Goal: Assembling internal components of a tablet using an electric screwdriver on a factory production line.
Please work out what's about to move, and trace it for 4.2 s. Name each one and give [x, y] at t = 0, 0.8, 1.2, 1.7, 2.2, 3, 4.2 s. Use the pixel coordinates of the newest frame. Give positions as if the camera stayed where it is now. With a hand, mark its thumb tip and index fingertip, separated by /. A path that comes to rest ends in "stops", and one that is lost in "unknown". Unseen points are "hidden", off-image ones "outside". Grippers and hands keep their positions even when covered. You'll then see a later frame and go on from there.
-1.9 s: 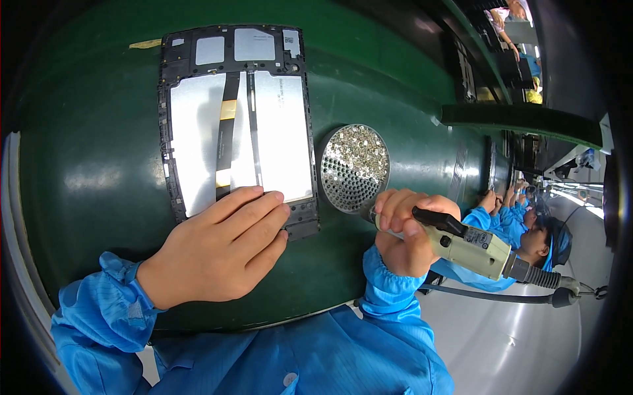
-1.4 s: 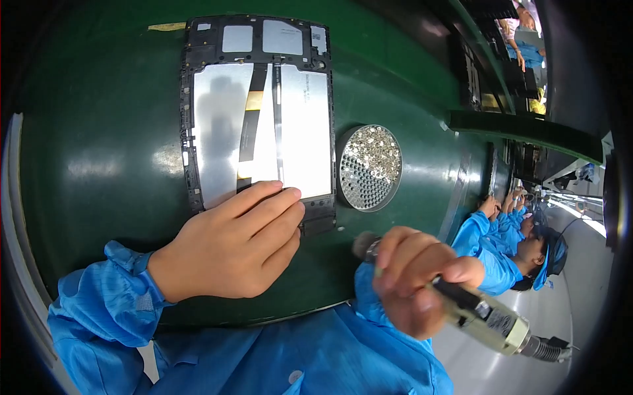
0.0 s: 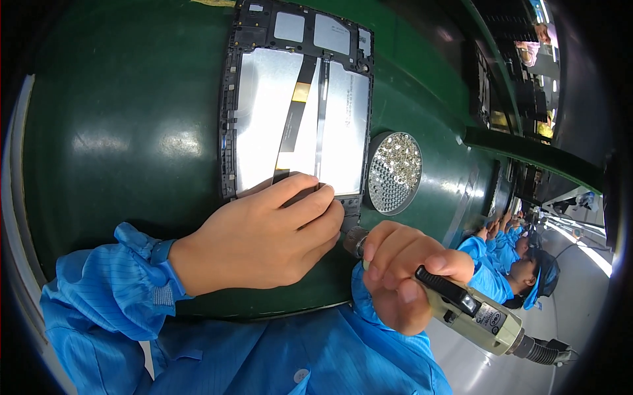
pale green electric screwdriver: [467, 308] [464, 310] [465, 320] [462, 318] stops
left hand: [316, 247]/[324, 235] [315, 247]/[321, 234] [303, 248]/[311, 237] [309, 248]/[318, 235] [313, 246]/[317, 233] [313, 246]/[318, 235] [318, 243]/[321, 230]
right hand: [408, 294]/[441, 260] [407, 295]/[439, 262] [396, 301]/[442, 270] [393, 301]/[435, 267] [403, 301]/[434, 267] [399, 303]/[440, 275] [398, 295]/[426, 271]

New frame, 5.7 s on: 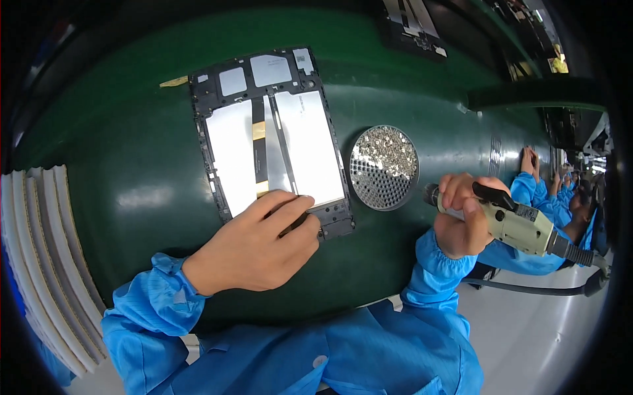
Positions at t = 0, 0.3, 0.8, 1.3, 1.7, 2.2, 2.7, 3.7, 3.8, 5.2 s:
pale green electric screwdriver: [509, 223] [510, 221] [514, 226] [512, 224] [511, 222] [511, 215] [492, 180] [492, 168] [494, 167] [485, 218]
open tablet with silver battery: [269, 148] [279, 149] [287, 160] [303, 165] [319, 170] [276, 71] outside stops
open tablet with silver battery: [412, 22] [412, 22] [412, 22] [412, 22] [412, 22] [412, 22] outside [306, 201] [302, 196] [271, 153]
left hand: [300, 250]/[304, 239] [301, 251]/[310, 239] [309, 281]/[319, 260] [327, 265]/[325, 244] [319, 261]/[314, 245] [209, 172]/[212, 145] [310, 44]/[313, 8] [244, 235]/[242, 208] [248, 240]/[245, 210] [321, 253]/[334, 232]
right hand: [470, 205]/[488, 175] [473, 206]/[491, 177] [475, 208]/[492, 180] [474, 208]/[491, 180] [474, 205]/[491, 177] [473, 195]/[488, 174] [468, 182]/[482, 140] [467, 172]/[477, 137] [467, 171]/[475, 136] [442, 219]/[458, 172]

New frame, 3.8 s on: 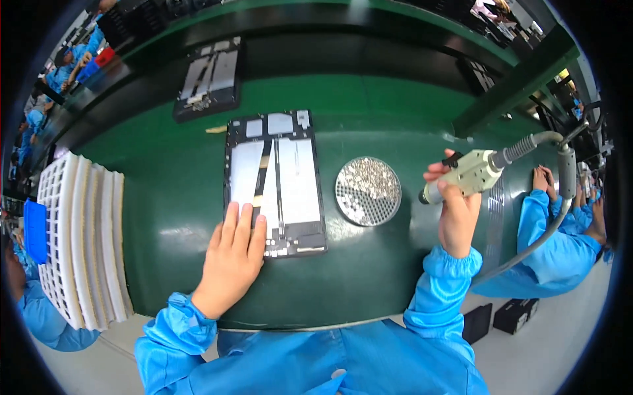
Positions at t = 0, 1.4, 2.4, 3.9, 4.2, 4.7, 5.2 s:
pale green electric screwdriver: [469, 175] [419, 194] [426, 210] [399, 223] [420, 194] [398, 197] [407, 193]
open tablet with silver battery: [275, 184] [286, 191] [290, 191] [292, 190] [287, 188] [284, 189] [291, 187]
left hand: [258, 249]/[257, 221] [315, 262]/[327, 245] [322, 252]/[328, 240] [325, 249]/[325, 233] [321, 254]/[329, 244] [313, 254]/[323, 242] [316, 253]/[318, 246]
right hand: [441, 183]/[447, 152] [393, 210]/[398, 169] [401, 215]/[421, 181] [372, 243]/[387, 207] [398, 215]/[399, 172] [377, 215]/[378, 175] [386, 209]/[392, 170]

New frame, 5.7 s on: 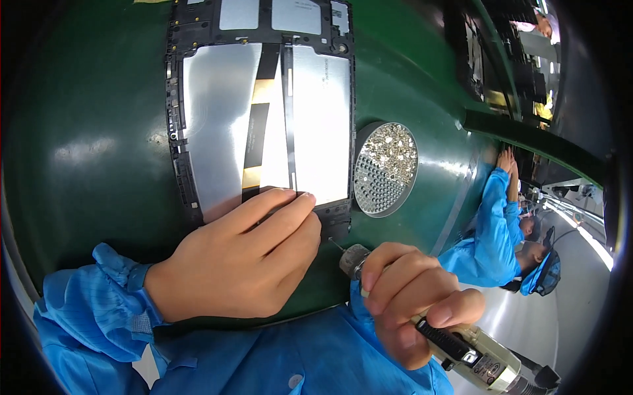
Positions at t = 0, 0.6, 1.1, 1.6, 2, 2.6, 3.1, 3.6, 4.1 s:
pale green electric screwdriver: [463, 351] [450, 351] [454, 335] [505, 259] [501, 254] [500, 255] [484, 222] [485, 212] [509, 250]
open tablet with silver battery: [262, 118] [253, 118] [259, 132] [285, 135] [288, 119] [284, 125] outside hidden hidden
left hand: [294, 251]/[305, 239] [298, 253]/[305, 239] [301, 245]/[304, 232] [293, 243]/[296, 240] [285, 244]/[294, 240] [265, 246]/[292, 231] [212, 110]/[247, 81] [250, 24]/outside [276, 86]/[300, 52]
right hand: [397, 337]/[448, 315] [371, 334]/[417, 313] [367, 301]/[409, 293] [478, 238]/[503, 211] [468, 241]/[494, 215] [470, 236]/[495, 210] [460, 200]/[483, 179] [461, 189]/[481, 170] [488, 226]/[502, 200]

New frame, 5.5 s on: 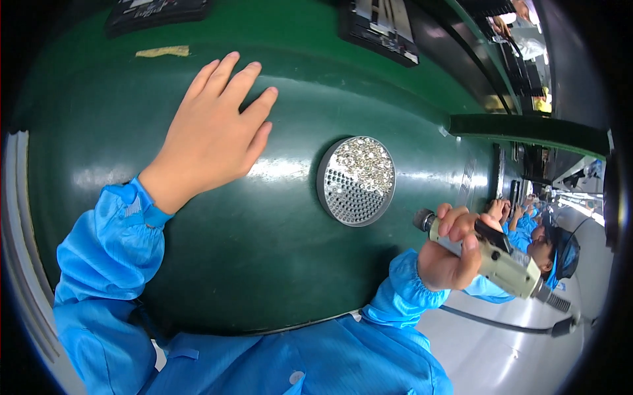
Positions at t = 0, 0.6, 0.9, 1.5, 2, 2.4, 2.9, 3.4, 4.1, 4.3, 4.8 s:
pale green electric screwdriver: [494, 258] [459, 227] [456, 209] [451, 202] [462, 200] [479, 208] [484, 212] [495, 274] [442, 317] [439, 318] [437, 324]
open tablet with silver battery: [381, 25] [381, 25] outside outside [235, 181] [249, 179] [246, 176] [245, 161] stops
left hand: [255, 123]/[271, 91] [253, 99]/[251, 78] [328, 41]/[347, 12] outside [175, 252]/[179, 233] [231, 278]/[247, 240] [282, 282]/[293, 271] [288, 268]/[300, 253] [297, 263]/[299, 247] stops
right hand: [471, 242]/[492, 211] [428, 208]/[448, 191] [425, 195]/[444, 184] [423, 191]/[443, 179] [438, 186]/[451, 174] [448, 192]/[459, 176] [452, 192]/[462, 175] [466, 258]/[496, 222] [376, 300]/[416, 273] [373, 300]/[414, 273] [361, 304]/[400, 279]

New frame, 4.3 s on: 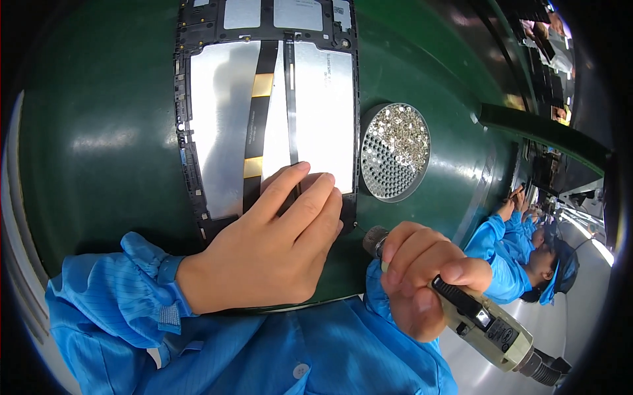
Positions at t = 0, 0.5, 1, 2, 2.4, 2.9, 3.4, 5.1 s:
pale green electric screwdriver: [475, 320] [473, 326] [504, 266] [497, 331] [460, 358] [446, 363] [462, 341] [504, 259]
open tablet with silver battery: [268, 117] [269, 116] [267, 113] [267, 109] [267, 107] [266, 112] [270, 112] [299, 123]
left hand: [317, 242]/[322, 224] [317, 240]/[320, 223] [318, 241]/[324, 223] [292, 249]/[303, 235] [293, 250]/[302, 235] [293, 253]/[297, 238] [298, 248]/[307, 236] [286, 241]/[304, 224]
right hand: [407, 292]/[459, 269] [393, 295]/[444, 274] [458, 243]/[488, 210] [443, 315]/[499, 287] [375, 320]/[425, 305] [353, 317]/[404, 306] [378, 313]/[419, 290] [467, 235]/[491, 211]

